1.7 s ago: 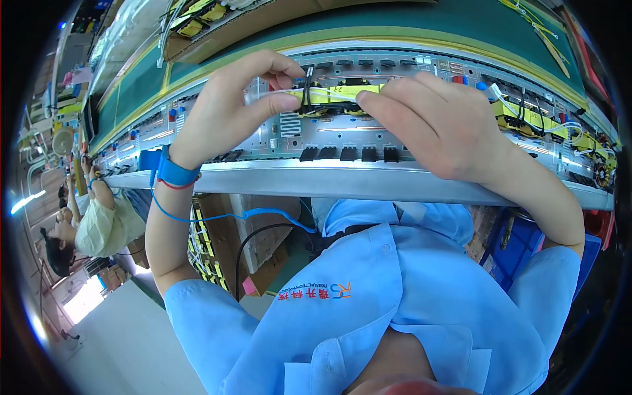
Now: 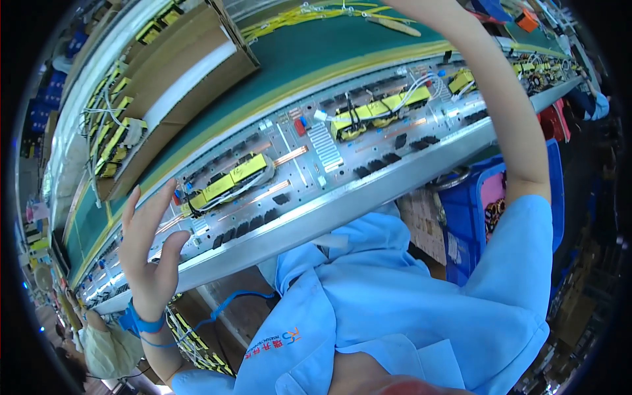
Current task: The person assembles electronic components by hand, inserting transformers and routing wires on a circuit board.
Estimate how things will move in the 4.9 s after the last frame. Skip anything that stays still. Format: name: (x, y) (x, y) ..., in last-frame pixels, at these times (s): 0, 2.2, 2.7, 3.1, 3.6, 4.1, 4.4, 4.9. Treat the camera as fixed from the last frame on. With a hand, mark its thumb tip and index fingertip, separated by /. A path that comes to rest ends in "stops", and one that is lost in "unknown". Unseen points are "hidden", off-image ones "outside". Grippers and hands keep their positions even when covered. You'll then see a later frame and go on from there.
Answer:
yellow-green ground wire: hidden (309, 83) (308, 103) (313, 109) (316, 113) (339, 80) stops
copper and yellow toroidal inductor: hidden hidden hidden hidden hidden hidden (482, 210) (504, 215)
left hand: (184, 232)/(178, 192) (273, 48)/(273, 25) (252, 160)/(250, 143) (238, 167)/(237, 152) (209, 184)/(210, 170) (254, 149)/(256, 141) (417, 176)/(437, 172) (501, 231)/(518, 207)
right hand: outside (333, 66)/(329, 65) (308, 79)/(307, 80) (312, 81)/(309, 81) (325, 86)/(321, 86) (544, 155)/(547, 136) (489, 215)/(495, 202) (500, 219)/(508, 206)

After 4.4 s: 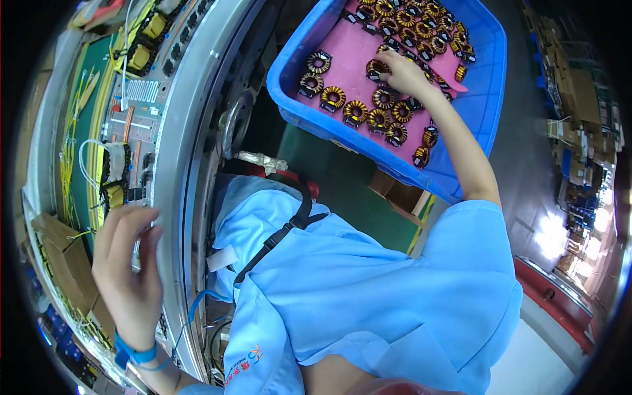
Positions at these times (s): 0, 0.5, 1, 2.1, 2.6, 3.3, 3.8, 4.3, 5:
copper and yellow toroidal inductor: (378, 69) (369, 67) (244, 47) (105, 131) (111, 133) (114, 130) (113, 133) (104, 131) (104, 131)
copper and yellow toroidal inductor: hidden hidden hidden hidden (360, 52) (114, 142) (119, 155) stops
copper and yellow toroidal inductor: hidden hidden hidden hidden hidden hidden hidden (347, 53) (277, 147)
left hand: (146, 239)/(146, 222) (331, 129)/(322, 73) (205, 99)/(215, 45) (103, 144)/(96, 128) (109, 141)/(102, 121) (113, 141)/(111, 122) (92, 139)/(85, 119) unknown
right hand: (378, 73)/(372, 54) (363, 84)/(360, 58) (217, 65)/(212, 30) (338, 75)/(328, 68) (357, 39)/(354, 35) (139, 145)/(118, 115) (157, 140)/(118, 129) (334, 60)/(336, 51) (296, 156)/(241, 112)

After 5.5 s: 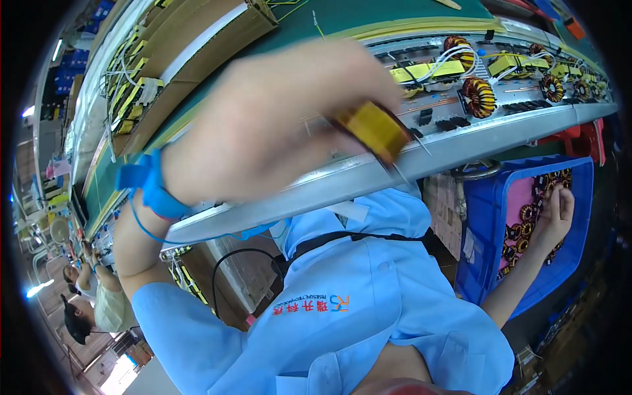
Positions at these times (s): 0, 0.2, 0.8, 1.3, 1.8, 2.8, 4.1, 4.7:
circuit board with yellow transformers: (253, 152) (253, 152) (253, 152) (253, 152) (253, 152) (242, 161) (360, 101) (477, 79)
copper and yellow toroidal inductor: (373, 131) (302, 71) (311, 105) (303, 99) (294, 93) (388, 50) stops
copper and yellow toroidal inductor: hidden hidden hidden (546, 204) (543, 183) (326, 128) (426, 91) (507, 74)
left hand: (354, 151)/(390, 123) (278, 95)/(293, 56) (280, 100)/(307, 91) (311, 111)/(328, 95) (293, 118)/(312, 99) (209, 156)/(199, 132) (284, 122)/(284, 90) (432, 72)/(415, 51)
right hand: (550, 195)/(554, 190) (518, 195)/(524, 187) (508, 195)/(509, 184) (549, 210)/(552, 197) (555, 196)/(555, 151) (321, 136)/(320, 105) (425, 125)/(412, 85) (504, 100)/(501, 70)

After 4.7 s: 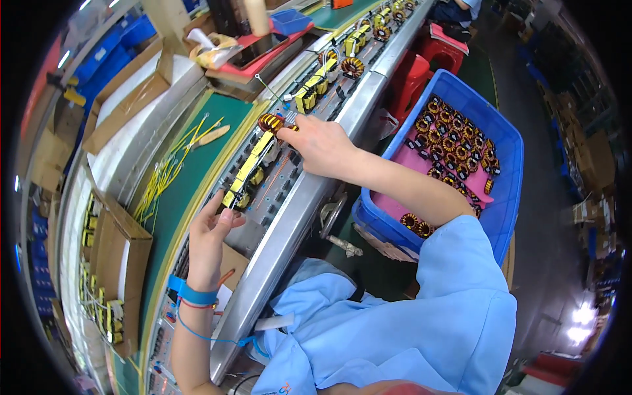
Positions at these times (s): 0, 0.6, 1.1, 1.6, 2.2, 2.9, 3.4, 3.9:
circuit board with yellow transformers: (261, 175) (332, 77) (352, 61) (284, 108) stops
copper and yellow toroidal inductor: (290, 130) (348, 67) hidden hidden hidden hidden hidden hidden
yellow transformer with black leads: hidden hidden hidden hidden (96, 210) (86, 209) (121, 239) (185, 279)
left hand: (229, 206)/(223, 191) (310, 92)/(301, 91) (130, 221)/(133, 190) (169, 372)/(168, 371) (92, 236)/(91, 233) (95, 212)/(93, 211) (78, 225)/(80, 228) unknown
right hand: (306, 149)/(284, 134) (357, 69)/(344, 62) (384, 50)/(372, 37) (258, 22)/(248, 18) (101, 205)/(90, 206) (90, 203)/(78, 206) (110, 223)/(103, 209) (196, 286)/(176, 269)

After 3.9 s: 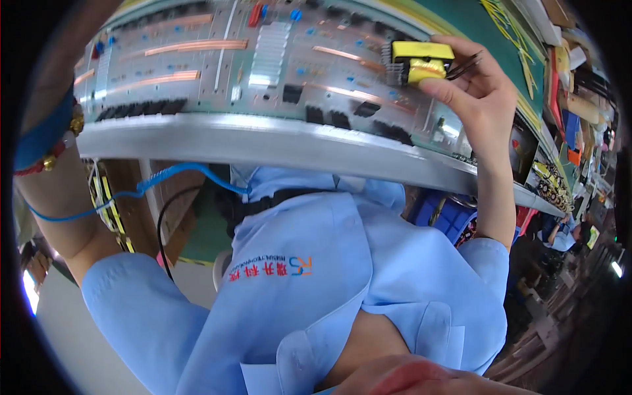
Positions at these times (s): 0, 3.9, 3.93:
yellow transformer with black leads: (422, 62) (329, 73) (330, 71)
right hand: (423, 87)/(431, 44) (510, 121)/(511, 117) (509, 118)/(509, 115)

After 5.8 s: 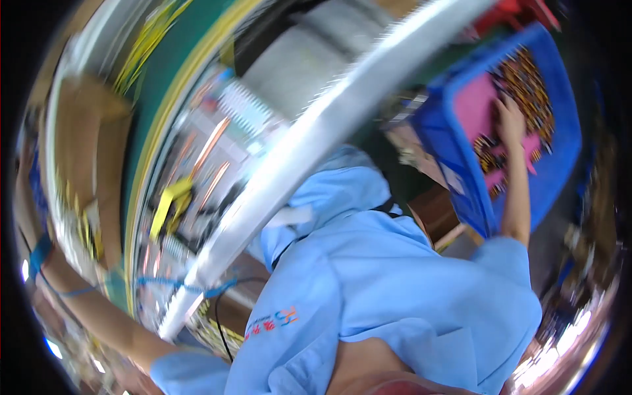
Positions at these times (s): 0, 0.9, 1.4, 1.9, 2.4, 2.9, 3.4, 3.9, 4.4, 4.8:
yellow transformer with white leads: hidden (169, 185) (173, 181) (180, 178) (173, 190) (167, 203) (179, 178) (175, 187) (169, 199) (169, 199)
copper and yellow toroidal inductor: hidden (506, 81) hidden hidden (550, 86) (320, 63) (197, 118) (191, 120) (168, 155) hidden
left hand: (53, 143)/(37, 128) (176, 200)/(168, 157) (175, 203)/(164, 164) (179, 198)/(170, 155) (188, 206)/(174, 163) (185, 220)/(156, 177) (187, 205)/(168, 172) (185, 220)/(171, 190) (174, 242)/(144, 210) (166, 275)/(138, 248)
right hand: (499, 112)/(497, 98) (499, 90)/(510, 83) unknown

